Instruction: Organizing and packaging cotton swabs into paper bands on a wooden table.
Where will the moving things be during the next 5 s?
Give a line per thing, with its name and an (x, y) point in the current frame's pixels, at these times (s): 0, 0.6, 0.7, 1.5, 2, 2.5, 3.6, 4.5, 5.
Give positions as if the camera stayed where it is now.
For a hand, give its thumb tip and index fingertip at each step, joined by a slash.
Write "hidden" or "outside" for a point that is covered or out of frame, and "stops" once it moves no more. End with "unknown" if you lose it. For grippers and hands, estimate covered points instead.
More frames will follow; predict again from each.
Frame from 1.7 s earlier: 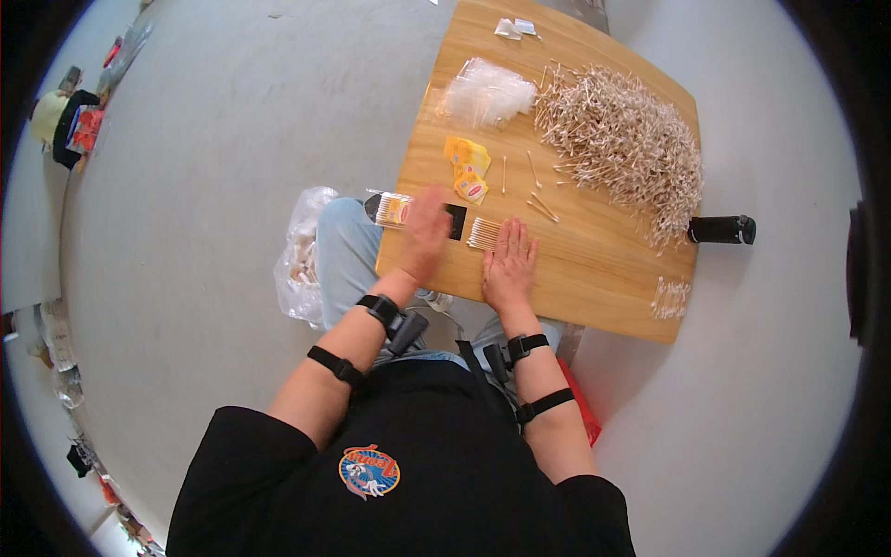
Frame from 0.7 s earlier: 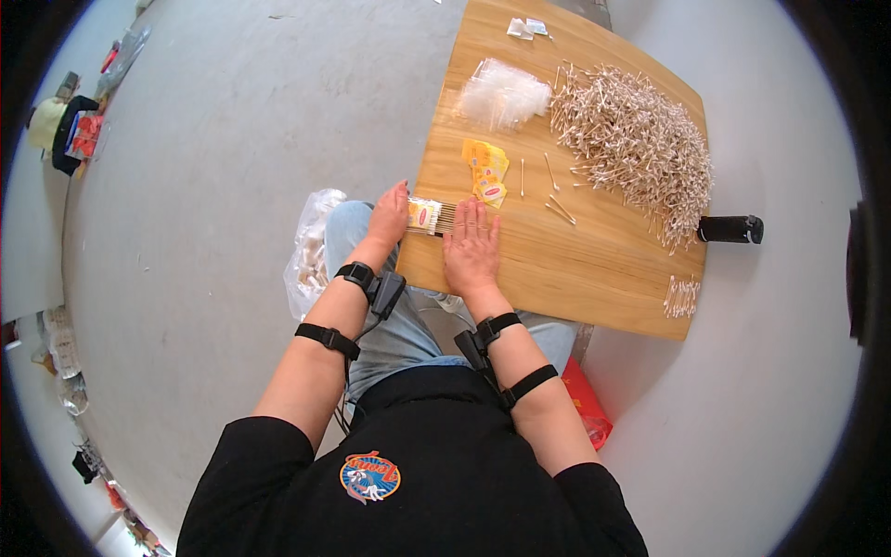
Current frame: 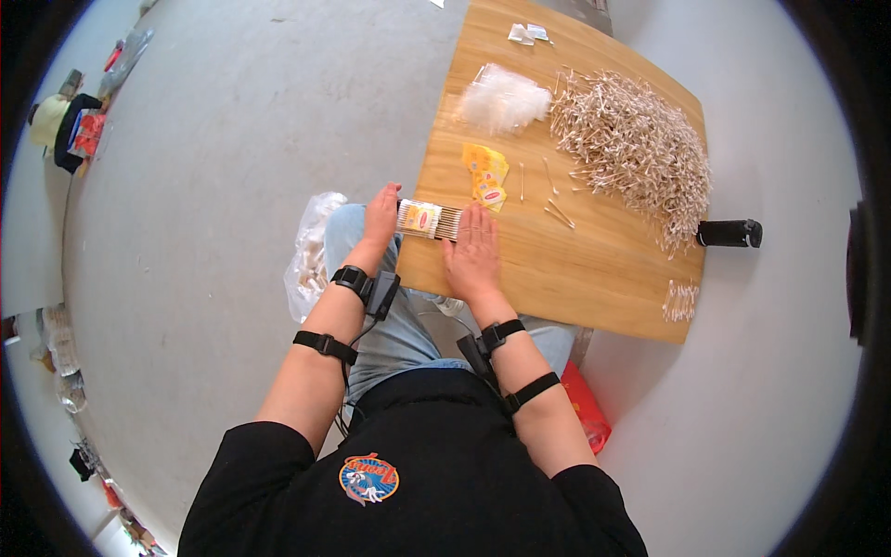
row of cotton swabs: (448, 223) (440, 222) (437, 221) (430, 219) (426, 217) stops
left hand: (393, 184)/(400, 189) (396, 186)/(405, 192) (397, 186)/(407, 191) (397, 187)/(404, 191) (399, 184)/(406, 189) (394, 207)/(389, 195) (549, 195)/(542, 187) (538, 206)/(537, 203) (536, 213)/(538, 208)

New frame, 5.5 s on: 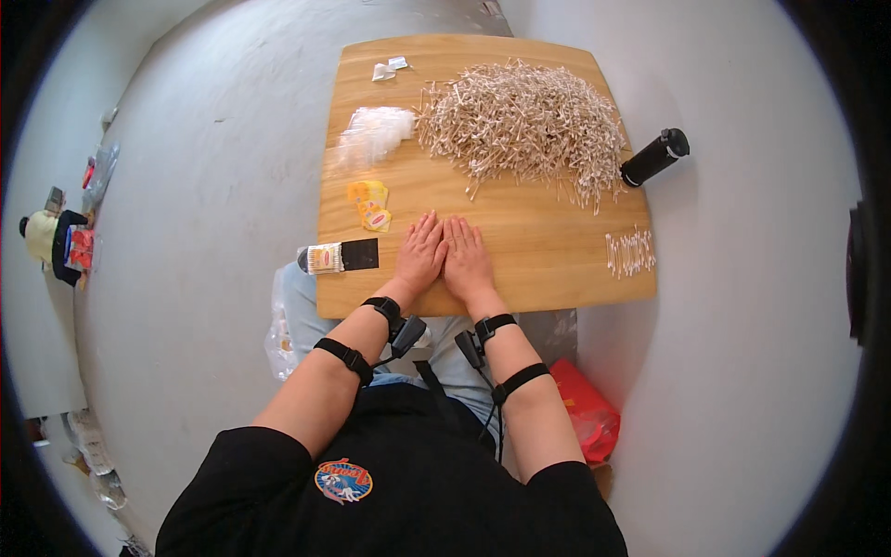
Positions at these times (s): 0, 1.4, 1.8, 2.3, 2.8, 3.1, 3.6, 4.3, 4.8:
small bunch of cotton swabs: (444, 245) (441, 254) (441, 256) (442, 256) (442, 264) stops
left hand: (445, 244)/(441, 222) (443, 267)/(440, 240) (441, 266)/(439, 243) (440, 269)/(441, 242) (437, 276)/(436, 248) stops
right hand: (443, 250)/(450, 221) (473, 232)/(477, 226) (468, 230)/(471, 217) (469, 232)/(477, 228) (465, 256)/(468, 240) (485, 225)/(489, 209) (461, 257)/(465, 255) (493, 261)/(497, 262) (462, 236)/(471, 232)

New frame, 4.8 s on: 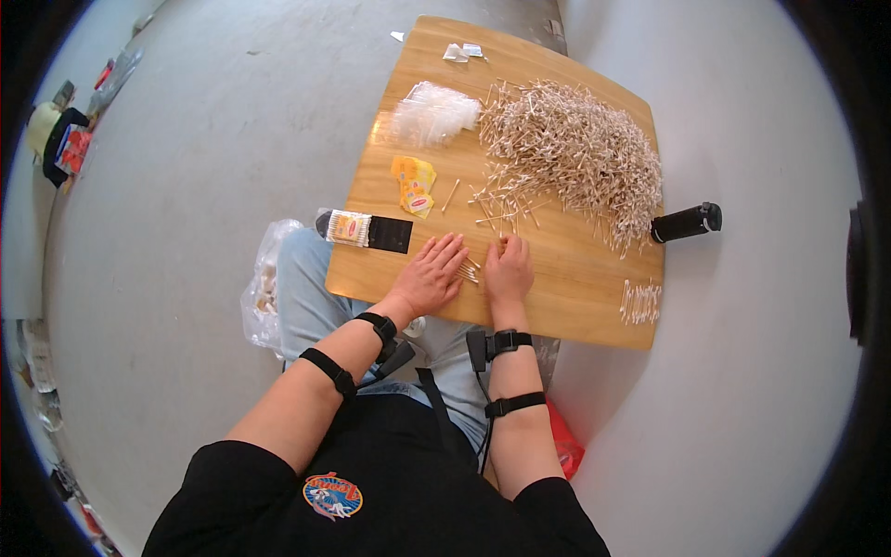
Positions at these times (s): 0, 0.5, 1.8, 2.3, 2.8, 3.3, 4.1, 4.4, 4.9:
right hand: (493, 244)/(503, 242) (499, 233)/(506, 236) (515, 253)/(517, 256) (482, 247)/(476, 238) (511, 246)/(504, 238) (504, 260)/(501, 258) (478, 253)/(476, 247) (472, 240)/(469, 231) (499, 243)/(500, 242)

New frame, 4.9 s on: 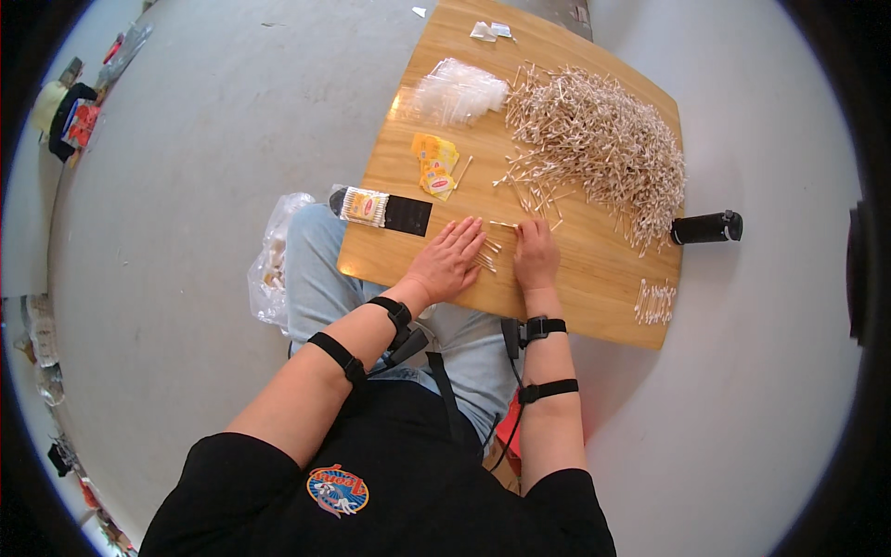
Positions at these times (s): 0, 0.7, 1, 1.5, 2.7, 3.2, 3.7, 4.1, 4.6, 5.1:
right hand: (518, 230)/(520, 228) (505, 243)/(502, 239) (502, 245)/(503, 242) (534, 255)/(536, 252) (506, 241)/(508, 236) (533, 260)/(537, 258) (495, 236)/(497, 235) (505, 222)/(511, 210) (506, 208)/(511, 204) (523, 228)/(525, 221)

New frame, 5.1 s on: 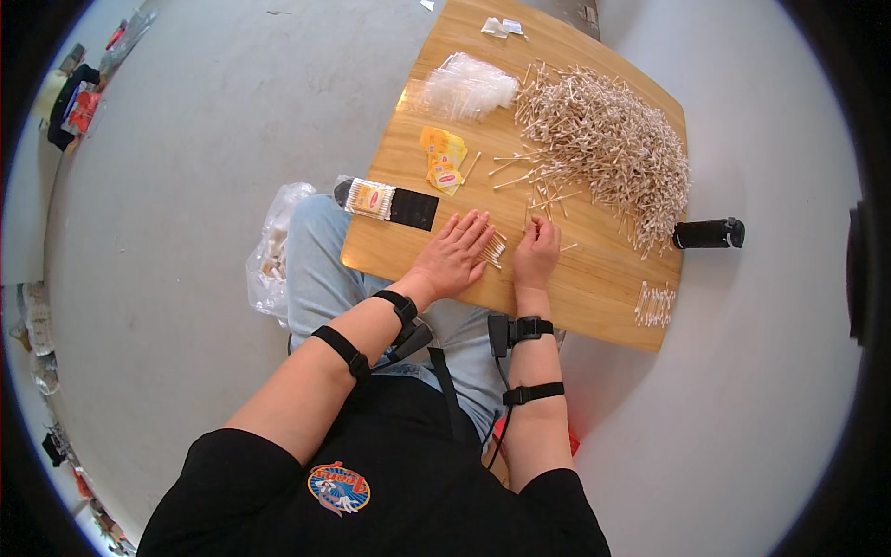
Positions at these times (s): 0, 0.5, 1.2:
right hand: (527, 225)/(530, 219) (505, 241)/(501, 231) (500, 229)/(504, 227)

